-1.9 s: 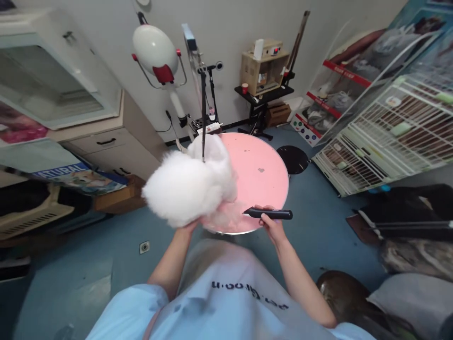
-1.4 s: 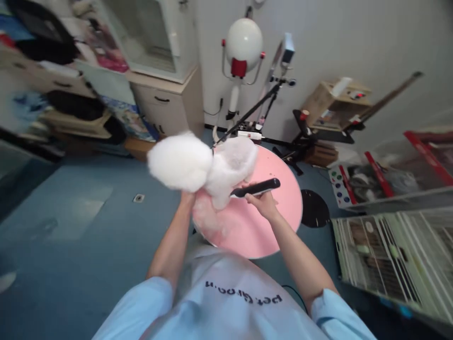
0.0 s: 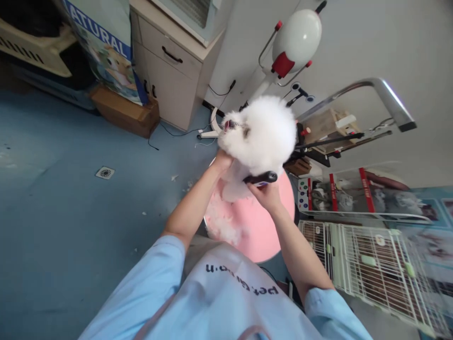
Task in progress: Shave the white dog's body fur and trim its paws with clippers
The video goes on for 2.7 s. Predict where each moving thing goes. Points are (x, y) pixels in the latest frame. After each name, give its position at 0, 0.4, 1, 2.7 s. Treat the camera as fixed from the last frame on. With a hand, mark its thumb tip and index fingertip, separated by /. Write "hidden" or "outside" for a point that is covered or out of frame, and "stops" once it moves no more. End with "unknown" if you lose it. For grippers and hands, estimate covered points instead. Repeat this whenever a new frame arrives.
black electric clippers: (260, 178) (270, 188) (257, 193) (263, 201)
fluffy white dog: (253, 146) (263, 151) (276, 158) (291, 161)
right hand: (251, 184)/(255, 181) (253, 186)/(258, 181) (250, 195)/(255, 188) (257, 200)/(264, 194)

